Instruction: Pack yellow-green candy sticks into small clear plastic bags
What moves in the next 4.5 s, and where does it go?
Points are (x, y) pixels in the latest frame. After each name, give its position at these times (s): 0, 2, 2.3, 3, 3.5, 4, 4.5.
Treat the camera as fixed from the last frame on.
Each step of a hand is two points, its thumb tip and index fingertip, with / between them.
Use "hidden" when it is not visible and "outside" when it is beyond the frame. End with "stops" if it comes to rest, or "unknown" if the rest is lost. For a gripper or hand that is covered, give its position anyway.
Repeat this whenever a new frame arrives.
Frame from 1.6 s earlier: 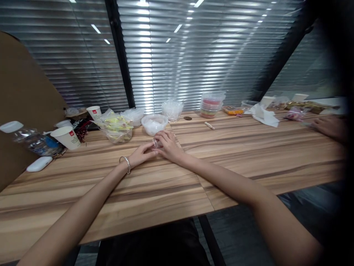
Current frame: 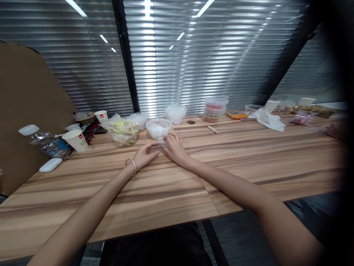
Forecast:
small clear plastic bag: (159, 145) (149, 144) (145, 146) (152, 152) (154, 154) stops
pale yellow-green candy stick: (213, 129) (209, 126) (202, 127) (172, 138) (165, 142) (161, 144) (162, 143)
left hand: (160, 152)/(160, 142) (145, 138)/(138, 134) (142, 137)/(140, 134) (151, 141)/(154, 140) (155, 145)/(160, 146) (155, 145)/(159, 148) (156, 146)/(161, 149)
right hand: (164, 146)/(163, 141) (217, 127)/(216, 128) (211, 124)/(209, 131) (180, 130)/(180, 138) (173, 136)/(173, 142) (168, 142)/(166, 141) (166, 143)/(167, 139)

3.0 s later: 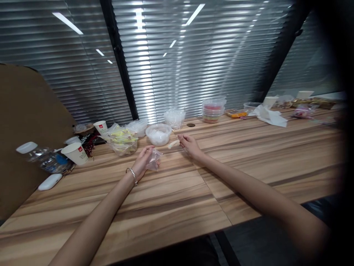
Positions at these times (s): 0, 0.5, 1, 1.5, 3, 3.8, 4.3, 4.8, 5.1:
small clear plastic bag: (154, 160) (156, 162) (157, 163) (158, 163) (155, 165) (156, 164) (156, 164) (155, 167) (154, 167)
pale yellow-green candy stick: (174, 144) (167, 149) (163, 151) (164, 150) (154, 163) (153, 164) (153, 166) stops
left hand: (152, 149)/(155, 147) (157, 152)/(161, 152) (157, 153)/(161, 156) stops
right hand: (181, 135)/(182, 142) (175, 142)/(175, 147) (170, 148)/(168, 148) (168, 150)/(168, 145) (164, 157)/(157, 151) (164, 159)/(157, 152) (162, 166)/(155, 153) (161, 168)/(153, 155) (161, 167)/(155, 159)

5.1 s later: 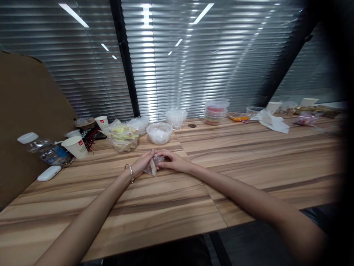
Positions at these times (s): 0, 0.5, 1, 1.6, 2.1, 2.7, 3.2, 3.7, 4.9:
small clear plastic bag: (153, 165) (158, 153) (158, 151) (159, 149) (158, 152) (157, 160) (162, 161) (158, 154) (163, 151)
pale yellow-green candy stick: (153, 166) (158, 151) (158, 149) (159, 148) (158, 150) (158, 161) (165, 163) (158, 155) (163, 149)
left hand: (155, 150)/(161, 154) (156, 152)/(156, 148) (155, 151)/(154, 148) (158, 155)/(156, 144) (159, 158)/(158, 145) (154, 149)/(156, 144) (160, 158)/(156, 154) (154, 150)/(150, 151) (158, 154)/(160, 150)
right hand: (160, 165)/(154, 157) (165, 151)/(164, 152) (166, 150)/(164, 153) (167, 149)/(166, 143) (166, 150)/(164, 143) (165, 154)/(159, 153) (165, 151)/(165, 151) (165, 150)/(163, 147) (170, 147)/(167, 144)

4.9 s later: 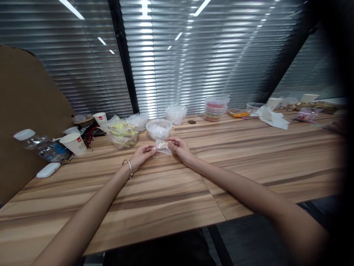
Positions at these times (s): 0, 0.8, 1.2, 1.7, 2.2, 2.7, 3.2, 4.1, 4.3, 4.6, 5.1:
pale yellow-green candy stick: (162, 146) (162, 146) (161, 144) (161, 144) (162, 145) (160, 144) (157, 143) (155, 142) (152, 142) (150, 141) (146, 141)
left hand: (157, 151)/(159, 147) (157, 152)/(154, 148) (154, 148)/(156, 143) (154, 147)/(157, 144) (155, 149)/(157, 145) (152, 146)/(154, 144) (152, 147)/(152, 145) (153, 148)/(153, 147) (155, 150)/(152, 140) (154, 149)/(149, 137) (151, 145)/(150, 144)

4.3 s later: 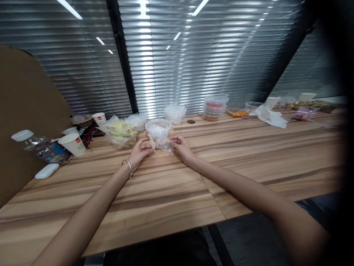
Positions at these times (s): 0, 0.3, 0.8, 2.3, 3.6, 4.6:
small clear plastic bag: (163, 144) (162, 146) (161, 147) (162, 146) (154, 151) (159, 147)
pale yellow-green candy stick: (152, 142) (150, 141) (145, 141) (147, 145) (152, 154) (158, 146)
left hand: (154, 150)/(151, 140) (153, 149)/(148, 136) (150, 145)/(149, 144) (153, 148)/(150, 147) (145, 139)/(153, 142) (151, 145)/(151, 142)
right hand: (171, 142)/(172, 139) (169, 143)/(169, 141) (168, 144)/(169, 142) (170, 142)/(170, 139) (164, 150)/(161, 148) (168, 143)/(167, 142)

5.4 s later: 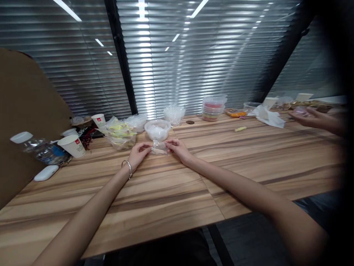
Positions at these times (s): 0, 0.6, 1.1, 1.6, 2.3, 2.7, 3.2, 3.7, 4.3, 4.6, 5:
left hand: (152, 149)/(152, 146) (149, 146)/(148, 144) (155, 152)/(154, 150) (156, 155)/(154, 152) (155, 153)/(153, 150) (153, 152)/(152, 149) (155, 153)/(152, 148) (155, 155)/(153, 149) (155, 155)/(154, 151) (157, 153)/(155, 152) (156, 150)/(153, 149)

